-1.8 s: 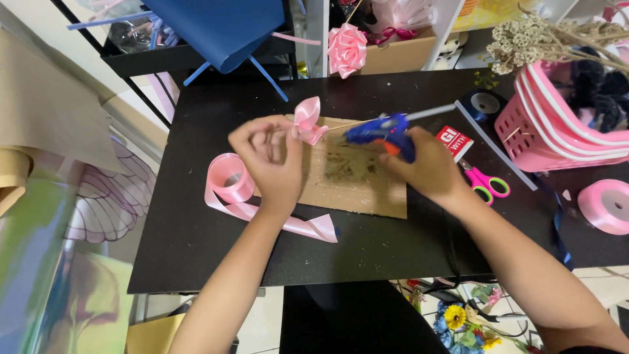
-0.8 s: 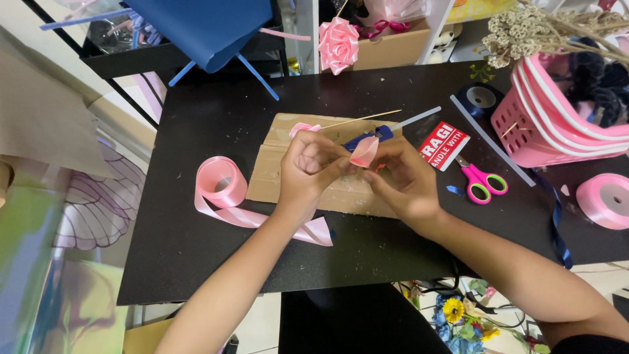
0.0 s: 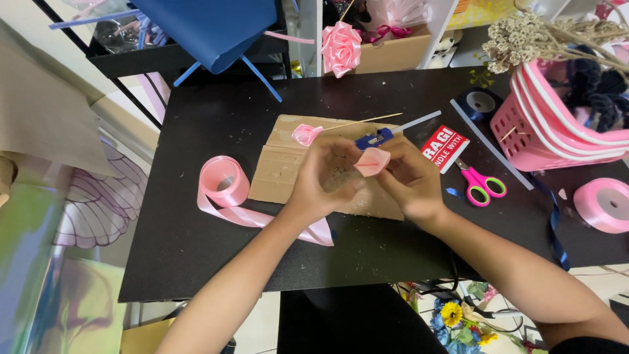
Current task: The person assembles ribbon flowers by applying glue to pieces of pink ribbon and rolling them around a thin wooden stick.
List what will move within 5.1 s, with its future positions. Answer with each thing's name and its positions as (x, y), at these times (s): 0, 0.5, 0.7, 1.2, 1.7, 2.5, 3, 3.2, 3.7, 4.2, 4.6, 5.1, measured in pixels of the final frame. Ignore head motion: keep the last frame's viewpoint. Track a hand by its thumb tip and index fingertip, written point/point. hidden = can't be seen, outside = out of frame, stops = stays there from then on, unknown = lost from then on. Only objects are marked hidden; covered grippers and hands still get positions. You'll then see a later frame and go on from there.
folded pink ribbon petal: (371, 162) (370, 168) (368, 165) (331, 141) (332, 136) (341, 142) (353, 146) (361, 143) (335, 120) (303, 102) (266, 98) (270, 101)
pink ribbon rose on wooden stick: (307, 134) (307, 134) (307, 134) (307, 134) (307, 134) (307, 134) (307, 134) (307, 134) (307, 134) (307, 134) (297, 140) (318, 84)
left hand: (366, 182)/(350, 147) (362, 173)/(360, 167) (360, 171)/(357, 167) (331, 153)/(327, 149) (329, 149)/(333, 141) (329, 155)/(334, 165) (341, 157)/(347, 163) (349, 159)/(349, 161) (319, 134)/(320, 134) (295, 122)/(297, 121) (265, 119)/(268, 124) (271, 122)/(273, 128)
right hand: (373, 170)/(374, 164) (368, 173)/(371, 170) (368, 173)/(370, 164) (374, 158)/(375, 148) (399, 142)/(387, 161) (377, 163)/(370, 164) (386, 151)/(376, 167) (388, 149)/(385, 154) (398, 137)/(397, 133) (379, 138)/(384, 136) (337, 126)/(338, 125) (347, 109)/(349, 104)

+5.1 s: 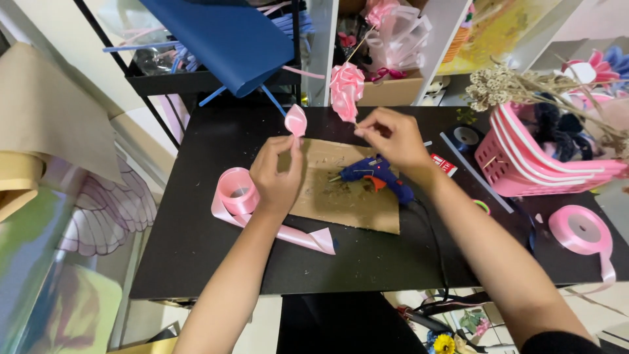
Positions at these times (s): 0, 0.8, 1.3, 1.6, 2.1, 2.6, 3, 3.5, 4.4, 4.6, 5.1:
folded pink ribbon petal: (296, 121) (413, 109) (381, 117) (384, 122) (393, 133) (383, 125) (390, 131) (398, 127) (383, 130) (384, 135) (390, 140)
pink ribbon rose on wooden stick: (345, 106) (447, 122) (434, 131) (438, 154) (431, 154) (425, 139) (417, 136) (424, 128) (407, 129) (427, 134) (429, 132)
left hand: (295, 138)/(297, 143) (399, 127)/(397, 125) (384, 133)/(378, 140) (385, 139)/(379, 146) (394, 149)/(388, 155) (388, 138)/(381, 144) (393, 146)/(389, 150) (404, 151)/(394, 146) (381, 139)/(378, 126) (378, 143)/(372, 132) (389, 147)/(380, 137)
right hand: (357, 133)/(359, 129) (407, 143)/(415, 144) (406, 141)/(408, 144) (402, 148)/(408, 149) (403, 150)/(405, 153) (410, 146)/(409, 146) (404, 146)/(405, 148) (402, 145)/(400, 136) (399, 146)/(401, 151) (405, 141)/(408, 147) (407, 136)/(406, 139)

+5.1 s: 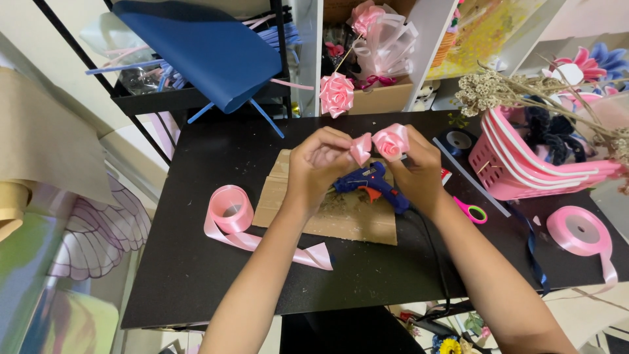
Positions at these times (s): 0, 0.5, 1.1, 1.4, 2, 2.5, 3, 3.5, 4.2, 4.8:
folded pink ribbon petal: (361, 148) (341, 138) (339, 132) (337, 131) (338, 130) (319, 118) (363, 145) (357, 150) (350, 153) (351, 156)
pink ribbon rose on wooden stick: (391, 142) (369, 147) (359, 146) (356, 149) (355, 159) (364, 132) (387, 130) (376, 142) (370, 156) (372, 151)
left hand: (360, 156)/(351, 146) (337, 150)/(324, 143) (335, 141)/(326, 133) (334, 139)/(325, 134) (333, 142)/(322, 137) (321, 132)/(312, 127) (361, 153)/(351, 151) (360, 154)/(347, 151) (360, 159)/(341, 158) (361, 162)/(351, 149)
right hand: (378, 144)/(377, 147) (382, 143)/(377, 146) (379, 142)/(373, 145) (377, 145)/(369, 147) (375, 148)/(366, 153) (389, 134)/(385, 137) (377, 142)/(381, 147) (371, 154)/(370, 156) (378, 155)/(376, 161) (379, 152)/(375, 158)

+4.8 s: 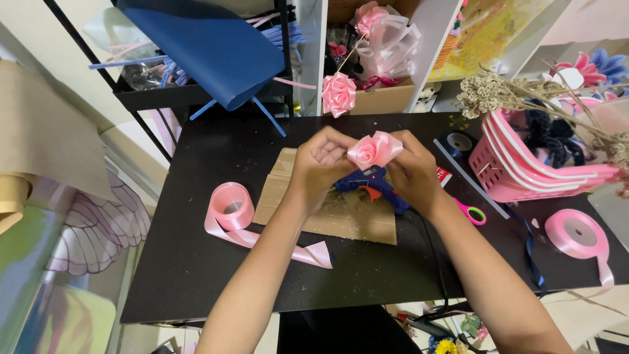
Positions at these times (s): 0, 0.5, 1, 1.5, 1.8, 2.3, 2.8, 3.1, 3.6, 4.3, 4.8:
pink ribbon rose on wooden stick: (375, 150) (372, 144) (371, 152) (379, 161) (409, 144) (373, 155) (374, 158) (372, 159) (370, 164) (364, 167) (360, 147)
left hand: (365, 161)/(354, 148) (374, 170)/(361, 125) (365, 155)/(359, 163) (365, 168)/(356, 170) (358, 163)/(353, 166) (362, 164)/(360, 165) (371, 177)/(369, 150) (364, 172)/(365, 133) (359, 155)/(358, 151) (363, 164)/(368, 141) (335, 153)/(362, 123)

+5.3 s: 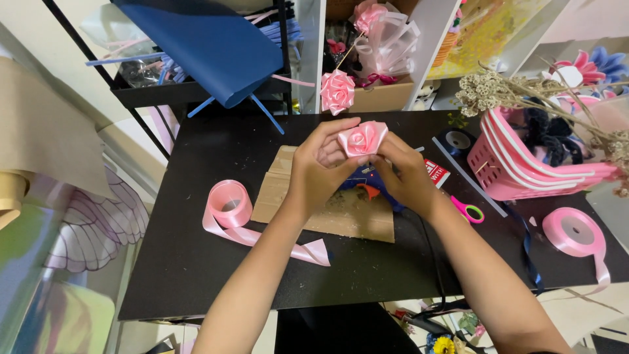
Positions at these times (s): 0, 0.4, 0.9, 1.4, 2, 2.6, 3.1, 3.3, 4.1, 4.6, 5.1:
pink ribbon rose on wooden stick: (362, 139) (360, 150) (366, 165) (358, 156) (354, 160) (353, 161) (353, 159) (355, 155) (347, 150) (357, 154) (357, 179)
left hand: (368, 159)/(354, 121) (370, 158)/(357, 121) (380, 180)/(373, 160) (371, 174)/(363, 160) (358, 167)/(356, 155) (356, 172)/(350, 162) (353, 175)/(351, 157) (352, 173)/(356, 144) (345, 160)/(340, 144) (350, 170)/(341, 155) (350, 186)/(350, 159)
right hand: (365, 153)/(361, 156) (358, 159)/(351, 156) (365, 171)/(363, 177) (361, 171)/(360, 160) (366, 153)/(358, 142) (361, 148)/(350, 147) (356, 154)/(350, 152) (357, 150)/(351, 150) (371, 130)/(356, 125) (372, 133)/(355, 138) (355, 162)/(344, 144)

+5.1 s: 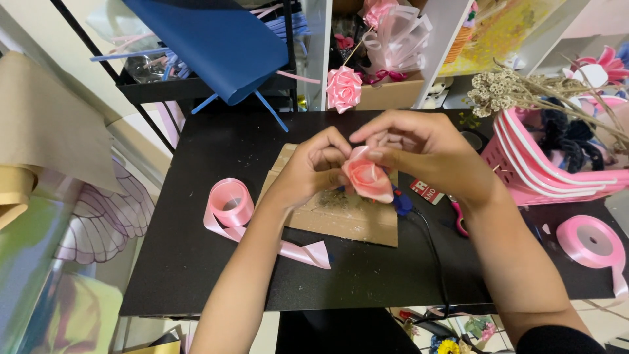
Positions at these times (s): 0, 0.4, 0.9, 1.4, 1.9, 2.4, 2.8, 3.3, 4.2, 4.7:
blue hot glue gun: (397, 197) (397, 197) (397, 197) (397, 197) (397, 197) (397, 197) (397, 197) (397, 197) (365, 175) (392, 132)
pink ribbon rose on wooden stick: (367, 176) (361, 183) (360, 188) (343, 151) (346, 157) (354, 197) (356, 194) (313, 96) (301, 85) (312, 89)
left hand: (359, 182)/(359, 155) (348, 182)/(346, 162) (341, 182)/(339, 171) (324, 153)/(327, 133) (334, 164)/(329, 137) (344, 193)/(344, 162) (339, 193)/(337, 169) (310, 121)/(296, 107) (295, 111)/(291, 96) (306, 115)/(302, 98)
right hand: (365, 159)/(353, 140) (369, 161)/(366, 167) (375, 160)/(364, 161) (396, 150)/(378, 135) (361, 173)/(350, 148) (379, 170)/(360, 162) (376, 172)/(362, 167) (385, 129)/(377, 121) (357, 201)/(384, 182) (380, 172)/(409, 150)

